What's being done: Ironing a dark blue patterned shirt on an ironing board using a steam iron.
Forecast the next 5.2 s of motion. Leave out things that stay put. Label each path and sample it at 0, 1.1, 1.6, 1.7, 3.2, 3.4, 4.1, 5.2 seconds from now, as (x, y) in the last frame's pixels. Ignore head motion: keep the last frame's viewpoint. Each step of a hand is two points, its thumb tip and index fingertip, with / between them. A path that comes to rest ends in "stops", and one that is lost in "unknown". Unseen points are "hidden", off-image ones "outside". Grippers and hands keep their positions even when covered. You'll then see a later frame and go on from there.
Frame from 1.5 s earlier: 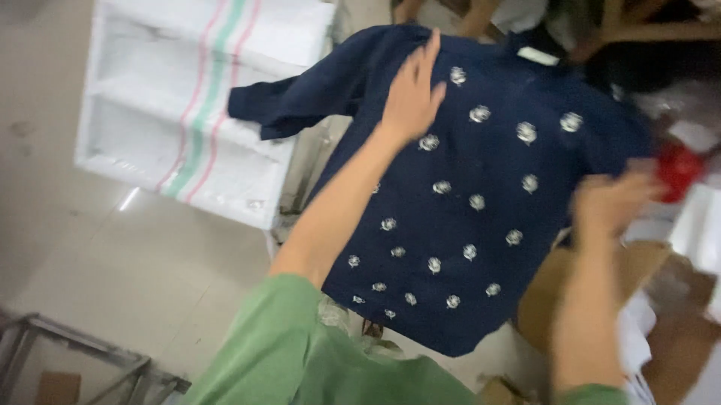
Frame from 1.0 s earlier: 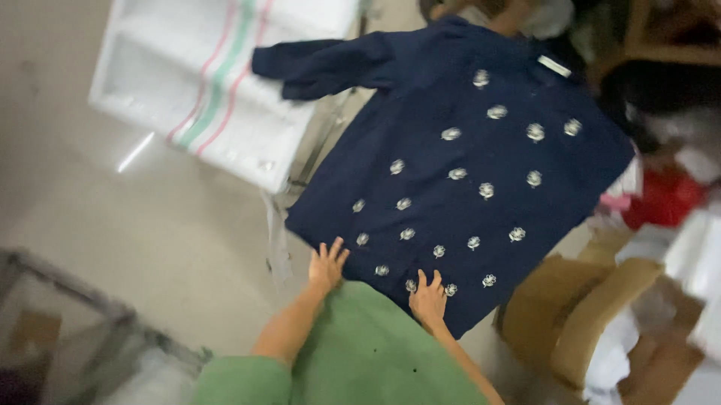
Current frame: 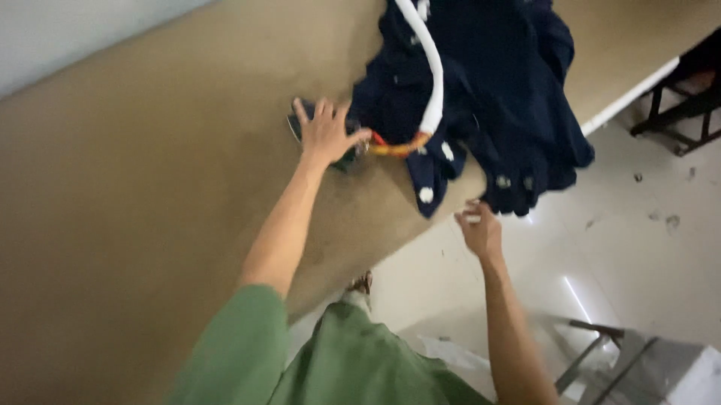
navy floral shirt: (530, 141) (375, 206) (225, 346) (201, 365) (215, 384) (227, 378) (298, 380) outside
black steam iron: (324, 135) (126, 245) (126, 245) (126, 245) hidden hidden hidden hidden
left hand: (369, 132)/(352, 104) (272, 230)/(274, 219) (119, 399)/outside outside outside outside outside outside
right hand: (457, 215)/(470, 204) (339, 209)/(333, 197) (259, 291)/(252, 278) (258, 300)/(252, 283) (286, 398)/(276, 366) outside (495, 325)/(470, 303) outside/(262, 390)

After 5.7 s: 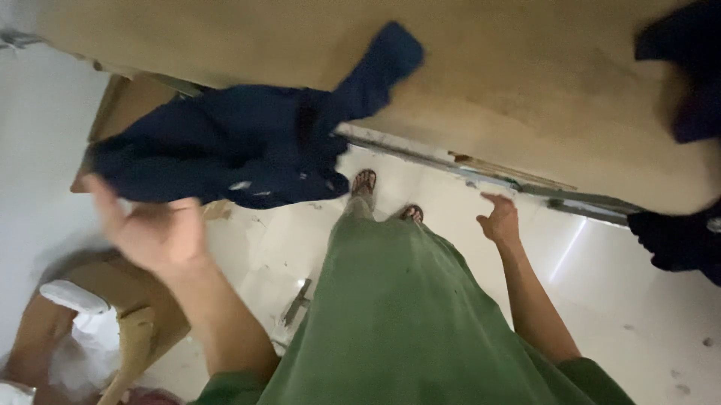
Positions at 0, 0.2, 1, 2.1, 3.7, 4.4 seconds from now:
navy floral shirt: (231, 146) (249, 136) (141, 176) (391, 150) (231, 99) (298, 31)
left hand: (97, 181)/(104, 157) (156, 153)/(168, 137) outside (367, 120)/(362, 131) outside outside
right hand: (480, 215)/(477, 202) (497, 200)/(492, 207) (408, 191)/(408, 191) (442, 164)/(436, 177) (608, 60)/(642, 52) outside/(589, 17)

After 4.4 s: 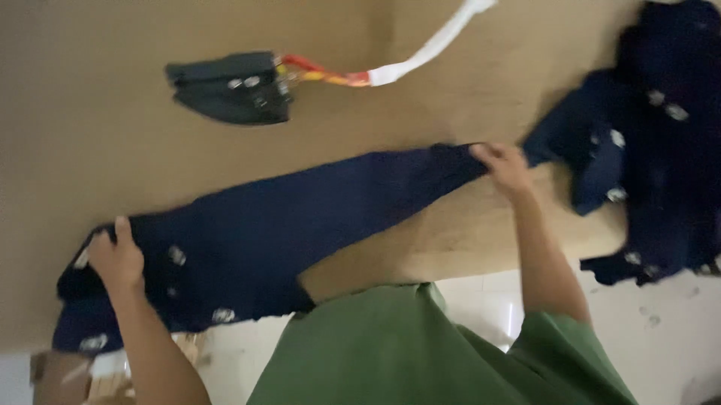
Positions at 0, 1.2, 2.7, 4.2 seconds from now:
navy floral shirt: (231, 253) (205, 239) (209, 245) (211, 243)
black steam iron: (234, 89) (234, 89) (481, 151) (414, 158)
left hand: (119, 218)/(116, 222) (303, 176)/(280, 151) (301, 243)/(316, 216) (106, 284)/(82, 288)
right hand: (473, 148)/(471, 155) (476, 119)/(487, 136) (470, 122)/(500, 134) (389, 142)/(417, 152)

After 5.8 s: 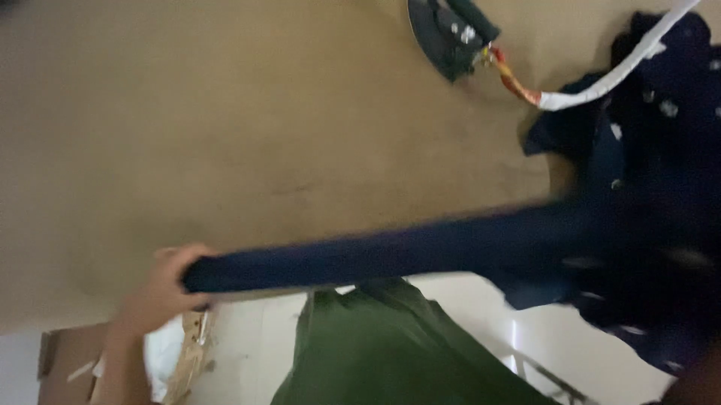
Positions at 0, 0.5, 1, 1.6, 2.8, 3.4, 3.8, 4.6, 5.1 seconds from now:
navy floral shirt: (586, 259) (436, 213) (442, 197) (407, 292) (415, 261) (415, 261) (438, 269) outside (315, 276)
black steam iron: (451, 34) (451, 34) (429, 40) (361, 218) (131, 293) (409, 134) (418, 96) stops
left hand: (218, 303)/(222, 262) (138, 267)/(110, 255) (119, 265)/(108, 278) (105, 302)/(98, 282) (0, 305)/outside (172, 275)/(147, 246) (376, 222)/(364, 202) outside (107, 210)/(76, 191)

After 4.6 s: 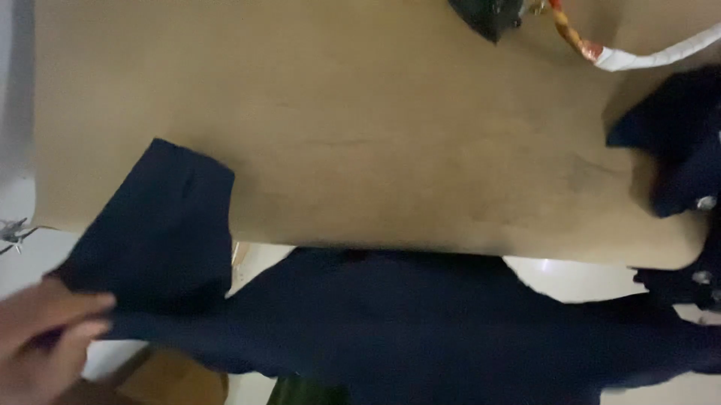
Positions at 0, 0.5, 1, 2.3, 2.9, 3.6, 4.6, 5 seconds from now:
navy floral shirt: (394, 326) (372, 161) (366, 158) (377, 152) (374, 140) (349, 145) stops
black steam iron: (490, 15) (490, 15) (490, 15) (490, 15) outside (355, 55) (389, 144) (325, 112)
left hand: (120, 291)/(121, 290) (192, 61)/(165, 40) (167, 119)/(124, 95) (356, 69)/(350, 56) (350, 35)/(338, 27) (361, 90)/(353, 86) (328, 40)/(313, 44) (325, 40)/(308, 43)

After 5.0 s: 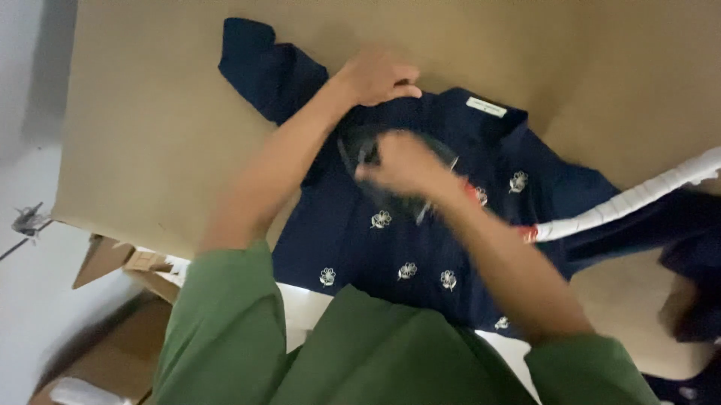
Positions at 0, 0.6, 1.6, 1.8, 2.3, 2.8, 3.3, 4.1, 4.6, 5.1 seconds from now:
navy floral shirt: (411, 231) (420, 221) (409, 201) (402, 206) (410, 210) (410, 210) (420, 211) (463, 135) (455, 136) (494, 146)
black steam iron: (394, 169) (374, 257) (494, 328) (524, 324) (603, 314) (504, 228) (605, 320) (632, 314) stops
left hand: (420, 97)/(397, 90) (304, 140)/(290, 132) (581, 278)/(588, 256) (607, 227)/(600, 220) (554, 168)/(547, 141) (556, 149)/(537, 136) (531, 139)/(525, 130) outside (521, 143)/(532, 95) (550, 315)/(568, 283)
right hand: (357, 181)/(385, 177) (319, 281)/(343, 263) (507, 346)/(516, 336) (546, 336)/(551, 331) (624, 326)/(630, 320) (490, 243)/(505, 234) (620, 316)/(629, 308) (691, 15)/(696, 18) (698, 216)/outside outside

